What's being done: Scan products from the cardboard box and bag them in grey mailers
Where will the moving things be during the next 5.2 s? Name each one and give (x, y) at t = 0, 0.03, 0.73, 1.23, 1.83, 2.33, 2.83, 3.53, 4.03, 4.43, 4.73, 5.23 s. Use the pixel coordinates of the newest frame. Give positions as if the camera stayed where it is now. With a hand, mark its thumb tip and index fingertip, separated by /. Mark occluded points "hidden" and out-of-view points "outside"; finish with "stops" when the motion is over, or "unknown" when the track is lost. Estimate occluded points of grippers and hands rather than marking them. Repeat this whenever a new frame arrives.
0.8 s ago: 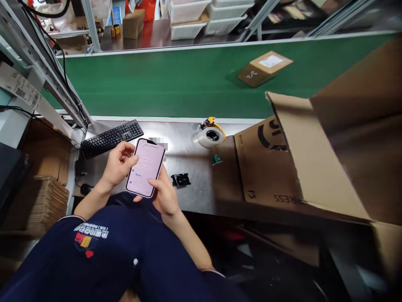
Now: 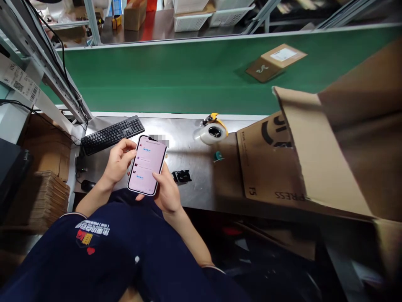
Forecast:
smartphone: (147, 165) (147, 165) (149, 164) (150, 165) (149, 165) (149, 166) (129, 171) (52, 214) (43, 224) (60, 203) (84, 188) (125, 166)
left hand: (137, 151)/(136, 150) (136, 151)/(136, 150) (142, 171)/(137, 147) (146, 171)/(137, 148) (145, 171)/(137, 148) (145, 170)/(137, 148) (115, 168)/(115, 156) (36, 219)/(35, 212) (26, 232)/(26, 226) (49, 214)/(46, 195) (73, 195)/(70, 180) (114, 169)/(114, 154)
right hand: (150, 170)/(147, 156) (150, 170)/(147, 156) (148, 179)/(150, 155) (150, 181)/(150, 157) (149, 181)/(149, 157) (149, 181)/(149, 158) (132, 182)/(126, 160) (54, 226)/(45, 202) (45, 233)/(38, 209) (61, 210)/(55, 189) (86, 204)/(80, 176) (120, 194)/(123, 160)

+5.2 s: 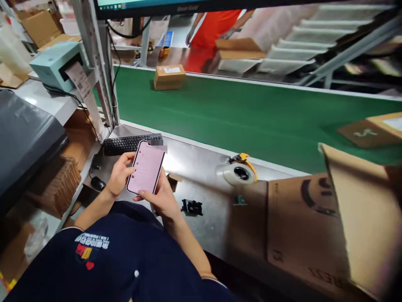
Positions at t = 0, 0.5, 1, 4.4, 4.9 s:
smartphone: (146, 169) (170, 167) (164, 163) (124, 164) (101, 171)
left hand: (135, 168)/(138, 156) (160, 165)/(163, 154) (159, 162)/(157, 152) unknown
right hand: (136, 190)/(145, 163) (160, 183)/(171, 162) (154, 177)/(165, 159) (120, 169)/(124, 151) unknown

